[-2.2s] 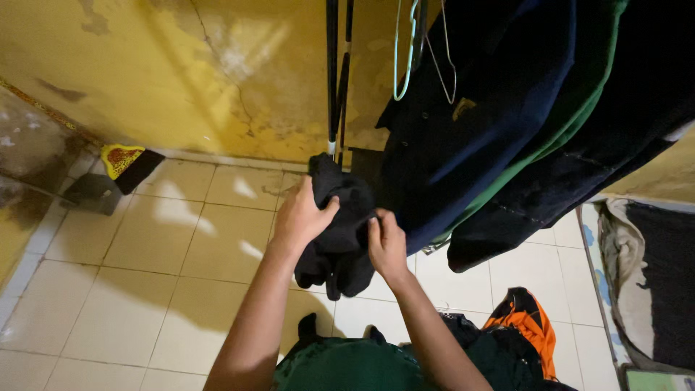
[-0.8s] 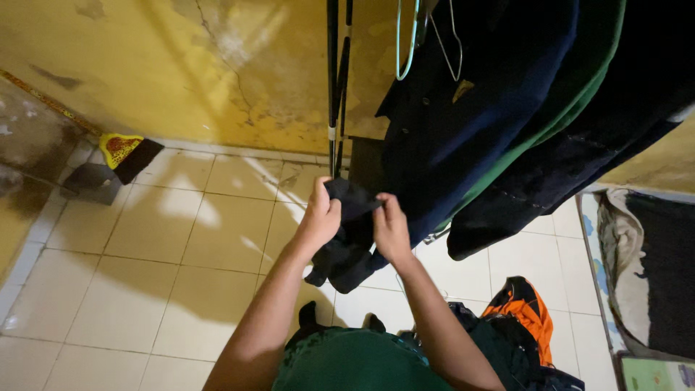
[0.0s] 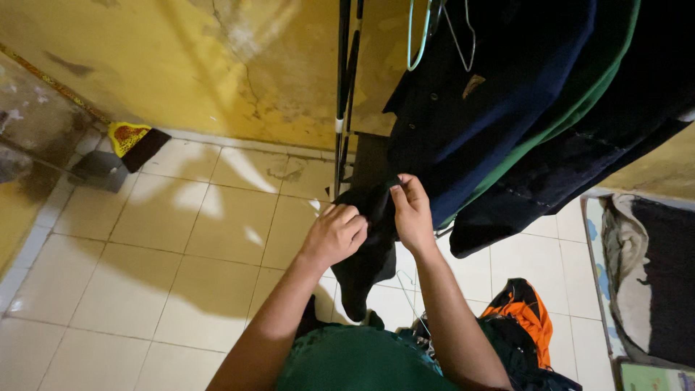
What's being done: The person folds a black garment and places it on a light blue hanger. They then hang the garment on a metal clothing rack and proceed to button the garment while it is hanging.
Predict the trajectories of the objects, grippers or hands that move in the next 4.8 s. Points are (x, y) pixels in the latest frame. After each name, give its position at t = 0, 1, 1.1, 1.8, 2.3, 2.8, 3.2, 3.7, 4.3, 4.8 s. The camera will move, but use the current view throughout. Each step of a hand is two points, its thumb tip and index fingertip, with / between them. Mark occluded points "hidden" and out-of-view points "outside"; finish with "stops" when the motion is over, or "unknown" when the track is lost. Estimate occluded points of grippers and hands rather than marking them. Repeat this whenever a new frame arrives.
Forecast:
black garment: (367, 244) (352, 240) (351, 239) (365, 249) (375, 233) (355, 233) (354, 233) (366, 235) (372, 236) (364, 240)
left hand: (368, 224)/(361, 225) (351, 178)/(348, 194) (349, 176)/(347, 187) (355, 242)/(354, 228) (360, 216)/(359, 206) (338, 189)/(342, 186) (334, 206)/(338, 202) (356, 234)/(349, 223) (366, 231)/(360, 224) (351, 228)/(356, 217)
right hand: (394, 185)/(392, 182) (356, 223)/(367, 212) (362, 217)/(367, 214) (393, 195)/(385, 207) (414, 185)/(414, 188) (361, 215)/(370, 203) (379, 193)/(373, 199) (391, 186)/(385, 194) (399, 186)/(393, 194) (384, 207)/(381, 197)

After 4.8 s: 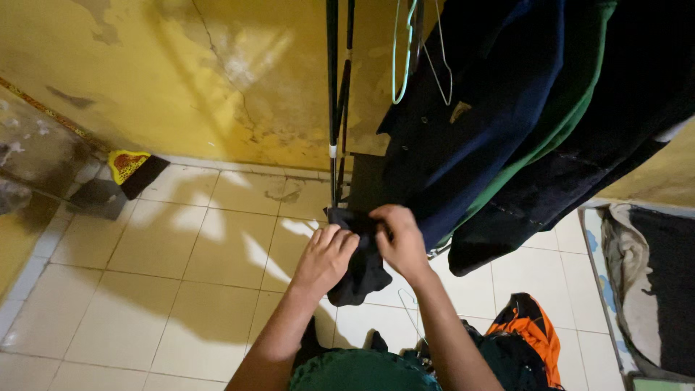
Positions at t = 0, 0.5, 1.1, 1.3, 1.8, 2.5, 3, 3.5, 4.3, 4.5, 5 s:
black garment: (362, 257) (353, 271) (346, 264) (347, 261) (341, 248) (338, 254) (349, 250) (331, 247) (331, 247) (339, 247) (335, 261)
left hand: (348, 246)/(353, 235) (343, 256)/(350, 246) (344, 244)/(339, 222) (337, 235)/(337, 233) (321, 207)/(326, 203) (340, 226)/(326, 217) (335, 226)/(332, 218) (322, 208)/(320, 221) (334, 218)/(327, 209) (338, 217)/(335, 214) (343, 233)/(340, 215)
right hand: (380, 224)/(376, 214) (360, 258)/(360, 257) (360, 229)/(356, 225) (361, 235)/(359, 233) (378, 227)/(374, 221) (355, 205)/(354, 207) (358, 202)/(353, 207) (345, 214)/(350, 211) (358, 207)/(352, 218) (365, 207)/(360, 218) (344, 237)/(347, 231)

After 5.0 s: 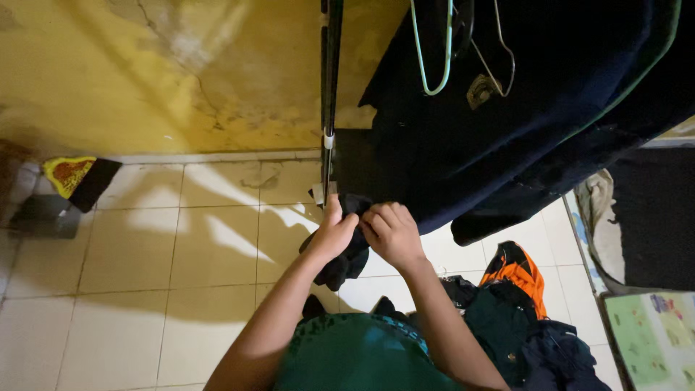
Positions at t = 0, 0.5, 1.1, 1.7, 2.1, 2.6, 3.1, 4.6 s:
black garment: (352, 245) (363, 245) (385, 249) (392, 249) (396, 250) (377, 242) (356, 238) (355, 230)
left hand: (353, 214)/(346, 197) (353, 225)/(343, 200) (372, 219)/(367, 217) (377, 240)/(382, 224) (408, 247)/(390, 240) (360, 221)/(355, 215) (339, 207)/(341, 201) (339, 201)/(343, 182)
right hand: (361, 222)/(364, 216) (368, 224)/(373, 217) (388, 220)/(390, 215) (399, 216)/(391, 211) (399, 207)/(399, 201) (387, 203)/(387, 201) (364, 210)/(366, 194) (386, 192)/(386, 205)

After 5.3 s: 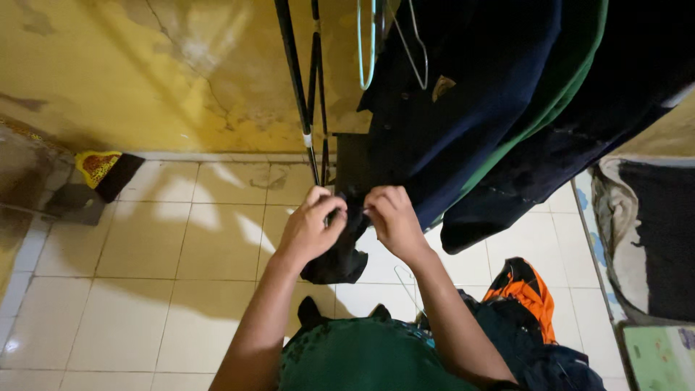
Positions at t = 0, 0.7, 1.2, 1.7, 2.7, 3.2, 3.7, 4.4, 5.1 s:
black garment: (346, 241) (350, 244) (347, 227) (327, 201) (334, 224) (346, 246) (325, 224) (349, 226) (337, 244)
left hand: (342, 218)/(338, 215) (350, 201)/(346, 191) (326, 204)/(323, 192) (284, 159)/(276, 167) (297, 183)/(285, 176) (341, 214)/(328, 204) (281, 185)/(268, 168) (337, 210)/(332, 207) (324, 215)/(311, 189)
right hand: (368, 213)/(369, 205) (370, 208)/(371, 194) (387, 177)/(392, 171) (352, 205)/(360, 206) (349, 210)/(358, 206) (369, 212)/(353, 189) (355, 210)/(369, 218) (361, 197)/(363, 187) (345, 215)/(351, 219)

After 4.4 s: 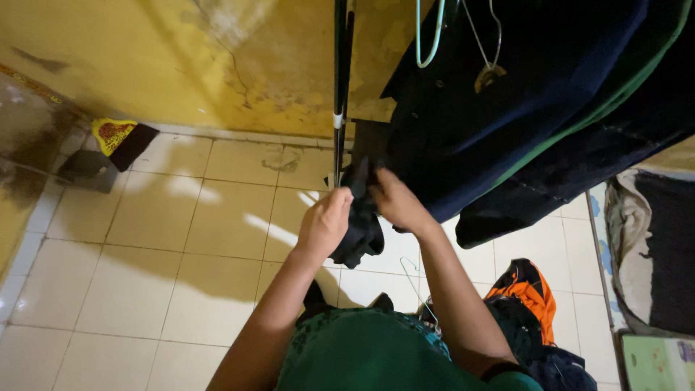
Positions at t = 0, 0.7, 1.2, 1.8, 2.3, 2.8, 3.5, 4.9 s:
black garment: (359, 217) (347, 234) (343, 238) (350, 228) (330, 234) (334, 239) (368, 217) (328, 209)
left hand: (349, 200)/(345, 197) (337, 205)/(326, 177) (331, 201)/(319, 200) (340, 209)/(332, 200) (335, 209)/(337, 184) (342, 218)/(325, 202) (354, 218)/(348, 217) (290, 188)/(296, 171)
right hand: (373, 189)/(376, 179) (356, 206)/(361, 210) (356, 215)/(365, 219) (359, 190)/(354, 183) (343, 218)/(340, 215) (351, 188)/(349, 194) (391, 169)/(384, 173) (365, 183)/(359, 192)

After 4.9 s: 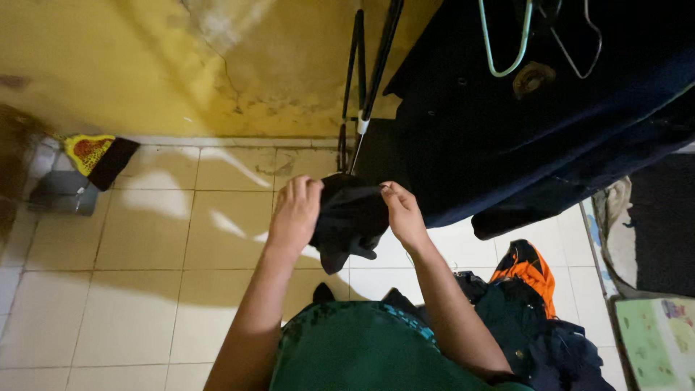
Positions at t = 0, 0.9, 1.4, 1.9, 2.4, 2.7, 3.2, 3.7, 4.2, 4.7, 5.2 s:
black garment: (350, 217) (369, 243) (385, 231) (379, 226) (388, 253) (402, 241) (404, 242) (392, 239) (393, 253) (387, 243) (404, 250)
left hand: (308, 198)/(315, 181) (363, 217)/(365, 214) (376, 190)/(372, 208) (373, 183)/(368, 191) (378, 226)/(373, 208) (373, 233)/(390, 219) (389, 230)/(397, 219) (380, 211)/(371, 213) (399, 229)/(397, 229) (382, 226)/(385, 215) (403, 237)/(399, 230)
right hand: (385, 188)/(379, 198) (388, 198)/(382, 209) (419, 193)/(427, 187) (389, 219)/(394, 218) (395, 213)/(397, 213) (404, 211)/(405, 213) (409, 199)/(417, 197) (405, 221)/(404, 211) (395, 209)/(391, 224) (404, 199)/(396, 205) (418, 201)/(411, 208)

